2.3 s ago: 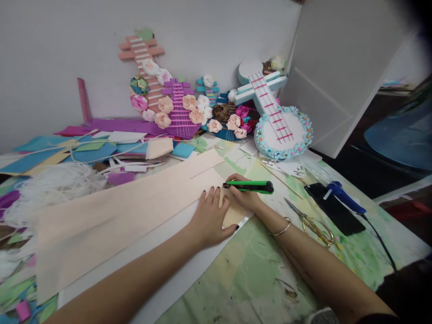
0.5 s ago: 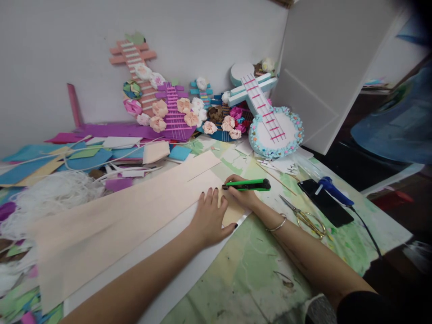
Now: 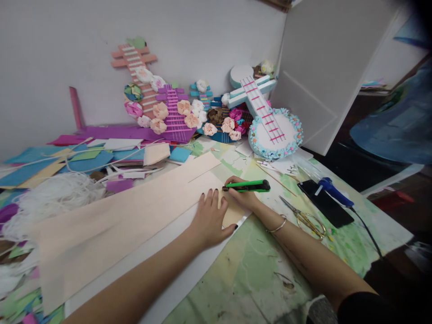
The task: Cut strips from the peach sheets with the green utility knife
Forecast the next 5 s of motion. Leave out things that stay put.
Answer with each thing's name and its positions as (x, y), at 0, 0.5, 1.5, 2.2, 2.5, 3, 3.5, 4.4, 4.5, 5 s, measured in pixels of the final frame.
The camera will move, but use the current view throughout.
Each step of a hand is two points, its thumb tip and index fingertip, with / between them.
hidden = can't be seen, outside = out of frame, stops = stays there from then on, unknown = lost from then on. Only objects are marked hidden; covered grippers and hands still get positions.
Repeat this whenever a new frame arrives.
green utility knife: (246, 186) (247, 186) (248, 187) (250, 188) (251, 188) (251, 189) (252, 191) (254, 192) stops
right hand: (231, 190)/(227, 188) (231, 191)/(228, 188) (232, 192)/(229, 190) (234, 193)/(231, 191) (234, 193)/(231, 191) (234, 194)/(231, 191) (235, 195)/(232, 193) (236, 196)/(234, 194) stops

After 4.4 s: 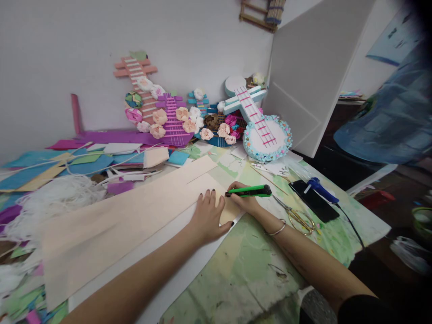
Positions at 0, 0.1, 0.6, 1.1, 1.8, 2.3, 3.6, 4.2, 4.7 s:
green utility knife: (248, 191) (249, 191) (250, 192) (251, 193) (253, 196) stops

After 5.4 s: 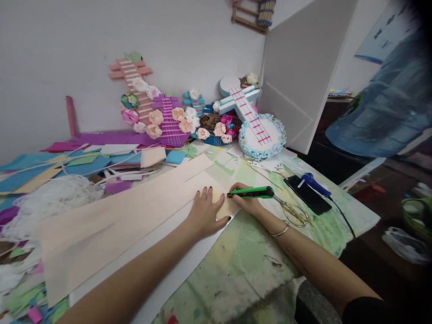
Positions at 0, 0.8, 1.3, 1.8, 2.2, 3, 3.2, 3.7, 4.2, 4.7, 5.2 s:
green utility knife: (251, 192) (252, 193) (253, 193) (254, 193) (255, 194) (257, 195) (256, 195) (258, 196) (258, 197) stops
right hand: (234, 197)/(232, 195) (235, 198)/(233, 196) (236, 198)/(234, 196) (236, 199)/(235, 197) (237, 199)/(235, 197) (239, 199)/(236, 198) (239, 201)/(236, 198) (240, 201)/(237, 199) (240, 202)/(238, 200) stops

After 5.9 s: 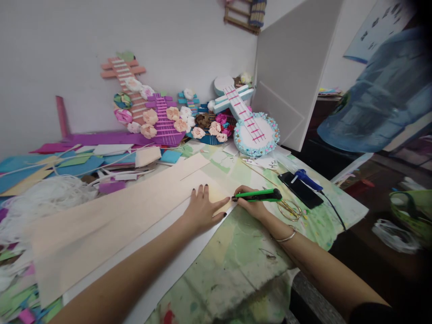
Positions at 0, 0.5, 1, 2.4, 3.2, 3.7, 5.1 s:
green utility knife: (257, 195) (257, 195) (257, 195) (258, 195) (261, 187) (220, 164) (210, 174)
left hand: (225, 213)/(228, 197) (225, 213)/(228, 197) (224, 213)/(229, 197) (225, 213)/(228, 197) (226, 213)/(227, 195) (226, 212)/(214, 194) (228, 214)/(215, 195)
right hand: (238, 200)/(236, 199) (238, 200)/(236, 198) (237, 200)/(236, 198) (239, 201)/(237, 200) (243, 182)/(239, 178) (204, 166)/(202, 167) (198, 190)/(197, 185)

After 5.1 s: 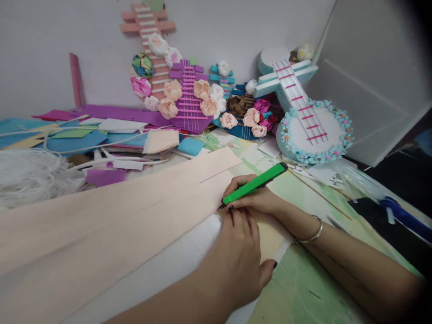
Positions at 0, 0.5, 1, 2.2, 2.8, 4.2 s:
right hand: (229, 208)/(228, 199) (231, 209)/(229, 199) (232, 206)/(231, 197) (230, 210)/(229, 200) (231, 207)/(228, 198) (235, 192)/(238, 195)

